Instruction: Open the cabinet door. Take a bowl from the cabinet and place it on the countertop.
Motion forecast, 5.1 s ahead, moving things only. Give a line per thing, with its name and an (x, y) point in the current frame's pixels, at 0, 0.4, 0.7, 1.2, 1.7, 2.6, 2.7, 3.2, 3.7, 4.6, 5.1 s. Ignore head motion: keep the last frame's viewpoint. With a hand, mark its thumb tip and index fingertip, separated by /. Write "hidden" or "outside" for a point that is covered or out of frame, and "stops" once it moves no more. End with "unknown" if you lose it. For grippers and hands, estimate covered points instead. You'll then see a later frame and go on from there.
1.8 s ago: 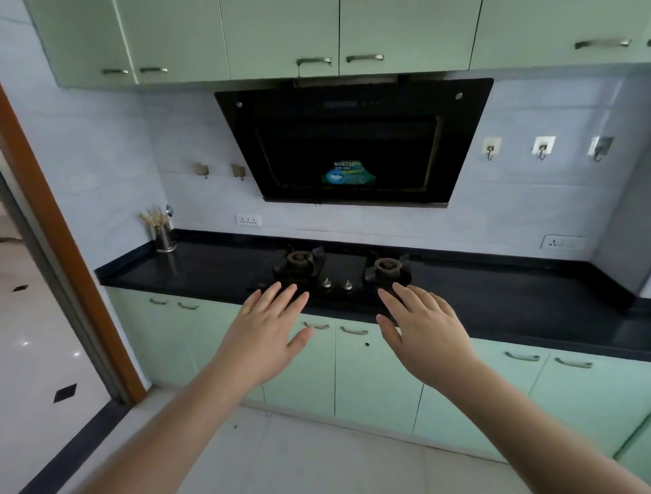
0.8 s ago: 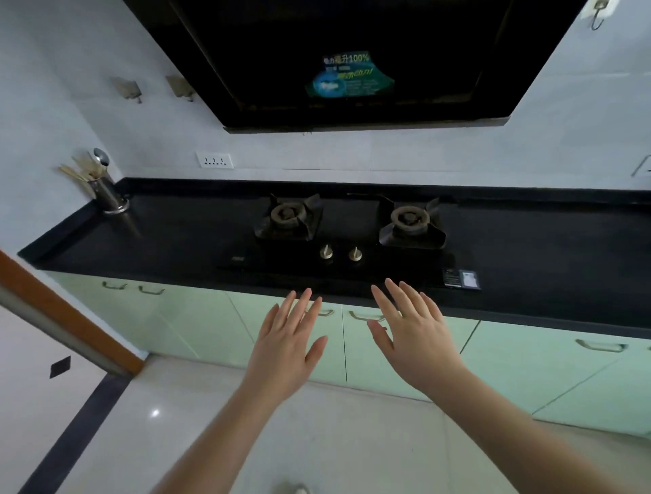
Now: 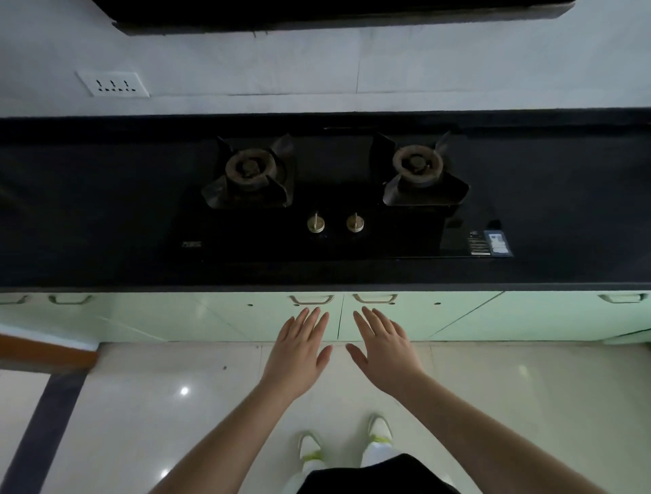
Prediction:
light green cabinet door: (275, 317) (275, 317) (275, 321) (257, 331) (249, 342) (241, 343) (240, 347) (227, 366) (196, 373) (184, 374) (184, 374)
light green cabinet door: (412, 316) (412, 316) (411, 315) (424, 328) (436, 350) (473, 368) (480, 372) (487, 385) stops
left hand: (330, 344)/(323, 315) (336, 323)/(326, 296) (330, 319)/(322, 299) (317, 364)/(307, 365) (297, 401)/(274, 409) (299, 419)/(283, 403) (297, 420)/(283, 400) (234, 463)/(223, 445) (141, 482)/(139, 458) (203, 428)/(200, 384) (259, 369)/(250, 338)
right hand: (348, 340)/(358, 307) (348, 321)/(361, 297) (353, 307)/(361, 293) (358, 355)/(378, 355) (400, 404)/(419, 402) (478, 466)/(495, 446) (471, 457)/(486, 433) (337, 431)/(349, 393) (243, 451)/(258, 403) (260, 437)/(276, 383) (303, 358)/(313, 318)

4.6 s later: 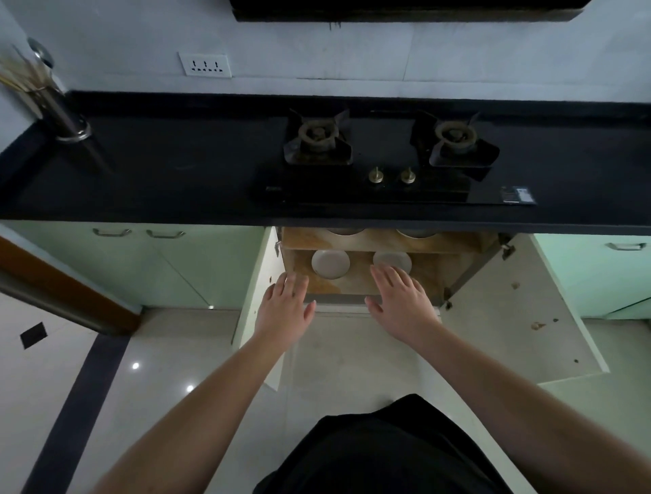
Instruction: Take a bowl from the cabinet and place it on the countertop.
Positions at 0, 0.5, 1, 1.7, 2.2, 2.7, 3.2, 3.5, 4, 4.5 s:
white shallow bowl with Life lettering: (346, 230) (346, 230) (346, 230) (346, 230) (346, 230) (346, 230) (347, 228) (346, 226) (345, 240) (351, 254)
left hand: (313, 299)/(303, 275) (345, 270)/(334, 250) (353, 270)/(340, 254) (343, 259)/(333, 246) (338, 260)/(332, 245) (338, 254)/(333, 245) (335, 242)/(329, 234) (321, 231)/(323, 232) (315, 232)/(317, 234) (325, 255)/(323, 247)
right hand: (366, 294)/(374, 260) (383, 258)/(388, 232) (368, 269)/(371, 245) (354, 260)/(356, 244) (354, 256)/(356, 247) (354, 258)/(356, 246) (361, 227)/(358, 228) (359, 229)/(361, 222) (362, 242)/(362, 232) (376, 247)/(374, 240)

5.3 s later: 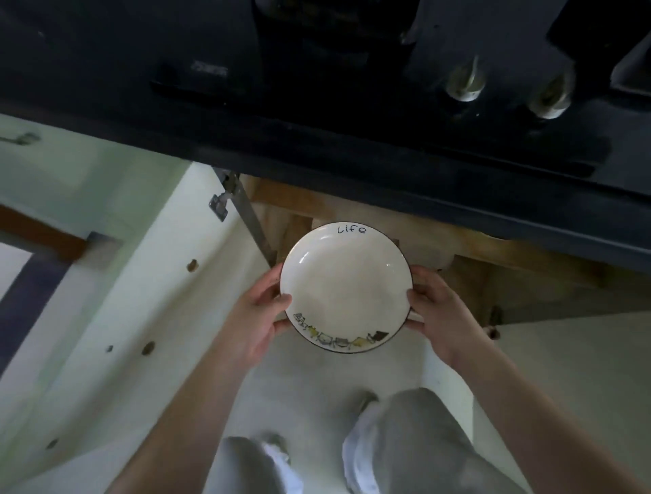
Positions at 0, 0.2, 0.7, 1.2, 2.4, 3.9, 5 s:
white shallow bowl with Life lettering: (346, 287) (339, 332) outside hidden hidden hidden outside
left hand: (291, 303)/(292, 267) (271, 355)/(275, 306) (88, 459)/(121, 382) unknown
right hand: (407, 292)/(400, 272) (414, 334)/(404, 307) (474, 477)/(446, 399) unknown

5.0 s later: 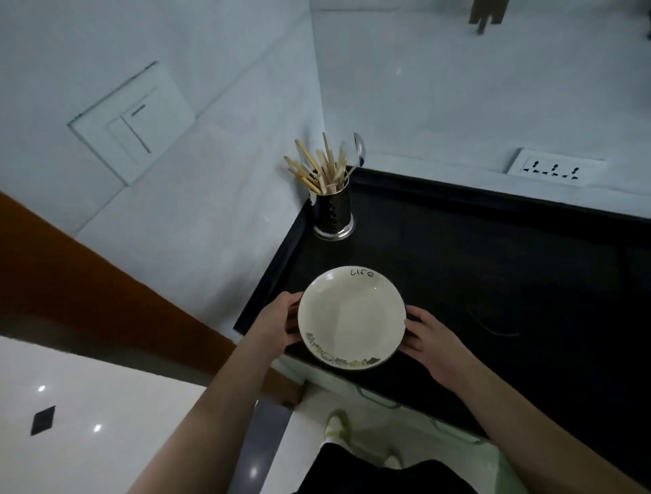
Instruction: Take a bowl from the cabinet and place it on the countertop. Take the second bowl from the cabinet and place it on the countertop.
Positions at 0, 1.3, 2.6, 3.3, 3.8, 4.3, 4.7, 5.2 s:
white shallow bowl with Life lettering: (352, 317) (349, 286) (349, 271) stops
left hand: (303, 299)/(308, 300) (301, 264)/(304, 267) (343, 331)/(340, 298) (340, 412)/(361, 361) outside unknown
right hand: (397, 325)/(400, 309) (397, 287)/(402, 285) (390, 343)/(402, 307) (366, 466)/(412, 418) unknown

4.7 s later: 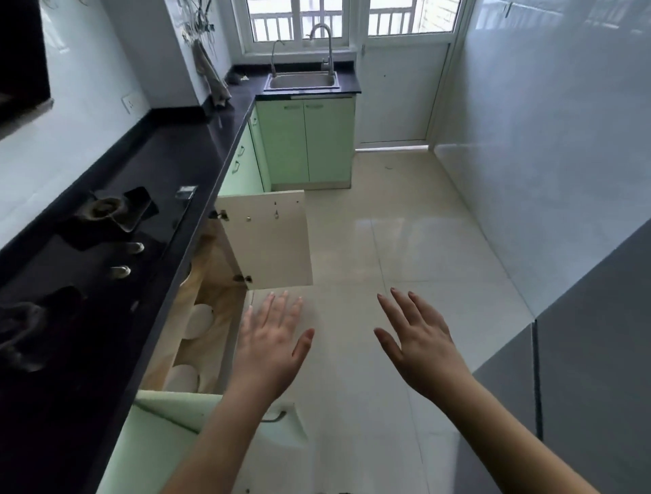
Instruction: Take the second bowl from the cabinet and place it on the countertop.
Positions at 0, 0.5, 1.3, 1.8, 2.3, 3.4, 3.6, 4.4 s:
left hand: (309, 326)/(297, 290) (347, 263)/(338, 238) (357, 203)/(343, 189) (315, 162)/(298, 158) (298, 152)/(279, 156) (251, 215)/(227, 225) (238, 217)/(217, 229) (229, 255)/(213, 264)
right hand: (378, 326)/(382, 289) (408, 279)/(413, 253) (402, 202)/(398, 187) (349, 162)/(344, 151) (326, 149)/(316, 142) (253, 187)/(233, 184) (244, 191)/(226, 191) (229, 243)/(213, 242)

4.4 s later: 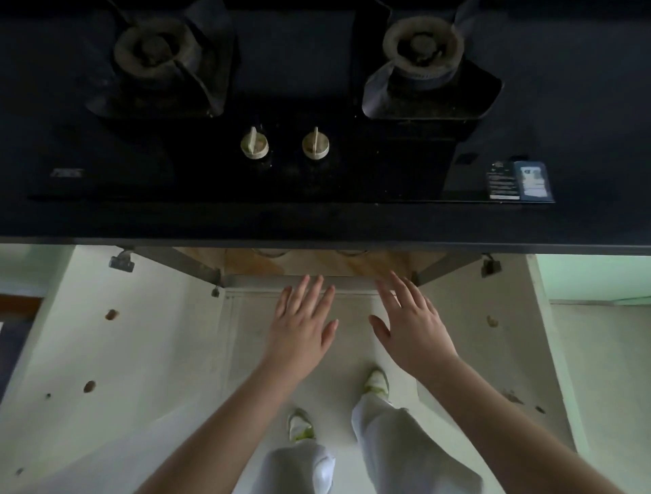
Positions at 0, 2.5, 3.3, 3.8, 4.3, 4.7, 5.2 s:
white shallow bowl with Life lettering: hidden (361, 203) (355, 223) (338, 247) (334, 318) (294, 415) outside
left hand: (337, 319)/(328, 284) (333, 212)/(329, 213) (292, 205)/(313, 210) (268, 232)/(296, 232) (255, 304)/(283, 299) (202, 408)/(223, 400) outside
right hand: (370, 313)/(379, 275) (412, 213)/(408, 206) (406, 217)/(401, 209) (386, 235)/(375, 238) (403, 306)/(381, 310) (399, 387)/(365, 389) outside

